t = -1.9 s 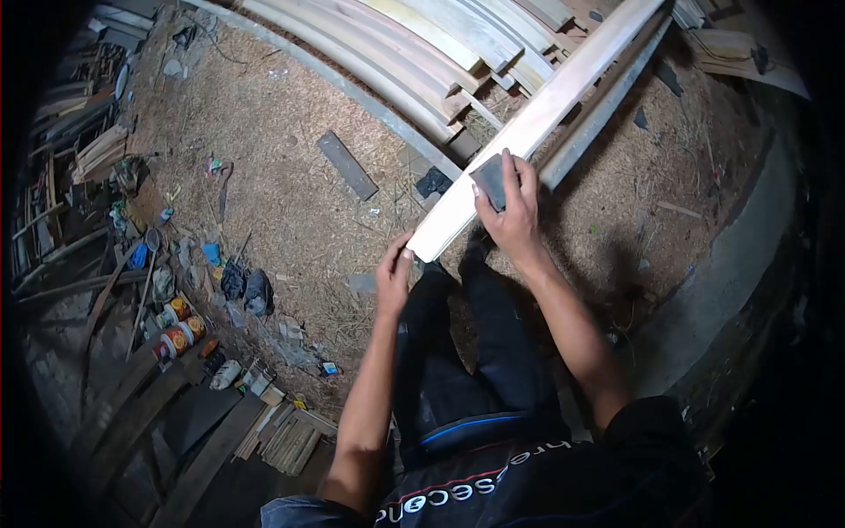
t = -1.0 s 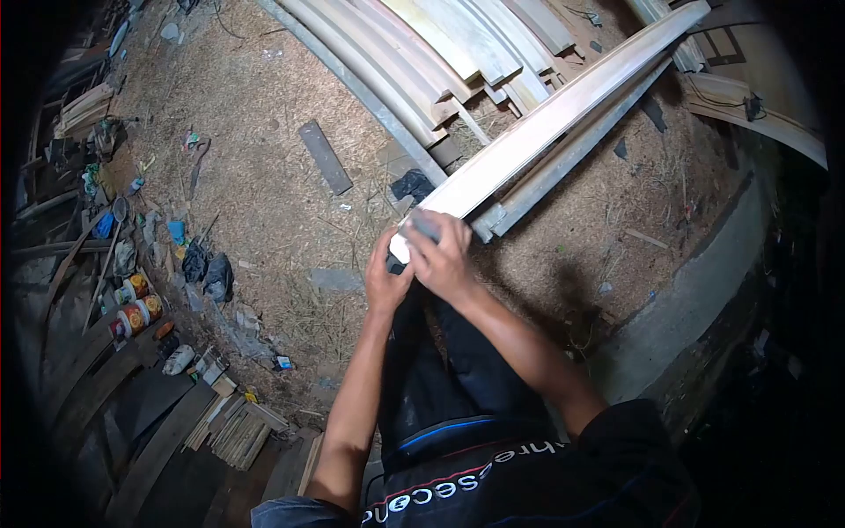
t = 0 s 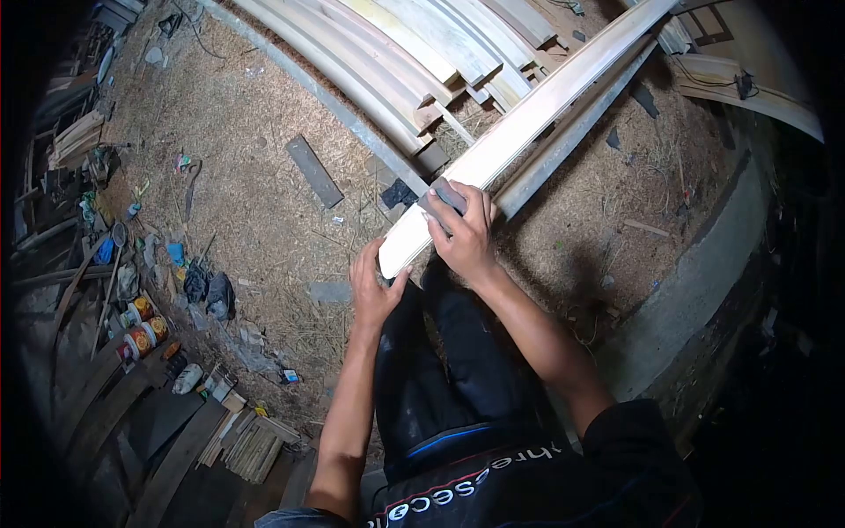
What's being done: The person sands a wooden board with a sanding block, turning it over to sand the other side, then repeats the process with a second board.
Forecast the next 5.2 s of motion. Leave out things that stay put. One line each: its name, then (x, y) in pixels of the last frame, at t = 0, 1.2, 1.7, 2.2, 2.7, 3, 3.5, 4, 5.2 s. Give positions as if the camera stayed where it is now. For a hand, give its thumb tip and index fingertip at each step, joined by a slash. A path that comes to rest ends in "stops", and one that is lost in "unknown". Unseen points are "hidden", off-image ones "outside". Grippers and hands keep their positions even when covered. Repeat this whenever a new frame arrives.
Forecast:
long pale wooden board: (520, 128) (498, 146) (502, 134) (505, 125) (532, 112) (540, 108) (548, 102) (551, 97) (557, 90)
gray sanding block: (444, 201) (387, 258) (405, 238) (449, 195) (482, 162) (478, 179) (493, 162) (514, 138) (525, 122)
left hand: (404, 269)/(380, 240) (400, 272)/(374, 242) (400, 276)/(373, 242) (411, 260)/(389, 224) (434, 238)/(412, 199) (450, 225)/(424, 187) (473, 205)/(440, 176) (475, 204)/(440, 176) (511, 167)/(476, 138)
right hand: (431, 220)/(428, 196) (382, 273)/(379, 249) (397, 247)/(393, 223) (438, 204)/(444, 180) (470, 172)/(476, 147) (467, 195)/(461, 174) (483, 179)/(477, 155) (503, 155)/(503, 130) (518, 139)/(516, 115)

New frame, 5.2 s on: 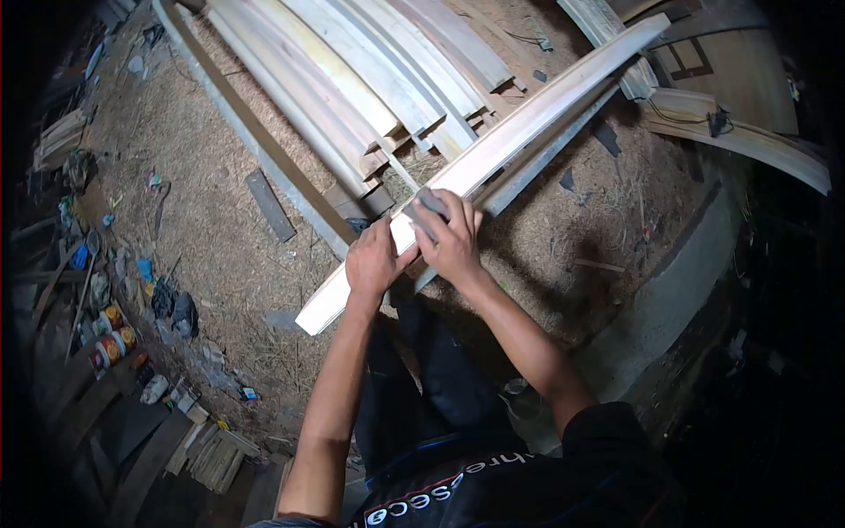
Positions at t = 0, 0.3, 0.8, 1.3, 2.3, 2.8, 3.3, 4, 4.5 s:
long pale wooden board: (473, 166) (477, 165) (464, 173) (463, 175) (470, 172) (464, 177) (461, 176) (452, 180) (451, 180)
gray sanding block: (426, 210) (492, 150) (492, 152) (475, 171) (435, 208) (421, 222) (415, 226) (431, 217) (435, 208)
left hand: (417, 247)/(386, 218) (419, 244)/(389, 217) (421, 243)/(392, 221) (421, 245)/(390, 219) (423, 244)/(392, 220) (415, 248)/(389, 218) (401, 259)/(374, 230) stops
right hand: (420, 226)/(417, 203) (477, 161)/(486, 140) (476, 164)/(483, 147) (460, 179)/(465, 164) (427, 223)/(423, 204) (412, 236)/(412, 214) (406, 238)/(403, 218) (420, 232)/(424, 210) (429, 219)/(430, 195)

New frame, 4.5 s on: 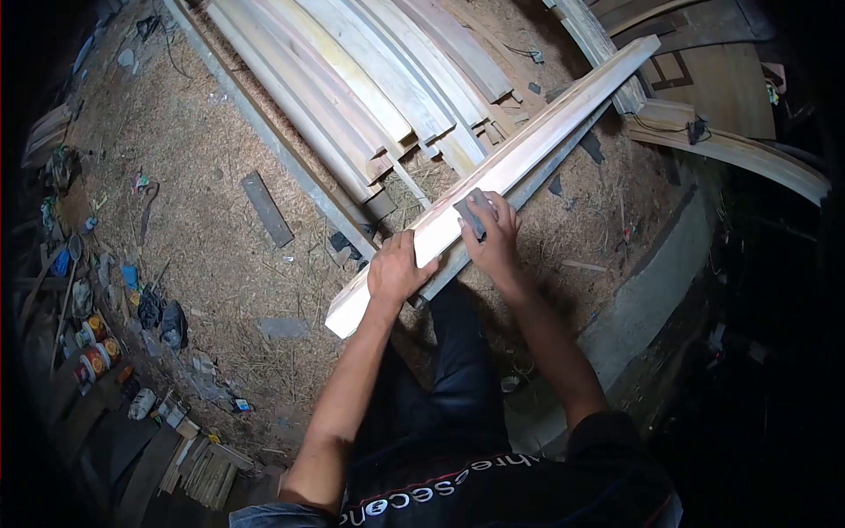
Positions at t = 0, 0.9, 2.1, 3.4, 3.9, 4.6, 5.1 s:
long pale wooden board: (486, 186) (511, 165) (531, 149) (529, 149) (541, 143) (543, 136) (548, 134)
gray sanding block: (474, 211) (538, 134) (563, 130) (550, 149) (559, 139) (557, 139) (562, 135)
left hand: (435, 261)/(409, 234) (440, 257)/(411, 231) (498, 204)/(468, 182) (495, 202)/(469, 179) (498, 204)/(472, 178) (531, 171)/(507, 145) (537, 165)/(513, 140)
right hand: (467, 221)/(471, 200) (528, 145)/(534, 125) (553, 136)/(562, 121) (539, 157)/(549, 138) (550, 149)/(555, 129) (552, 153)/(553, 131) (557, 147)/(561, 125)

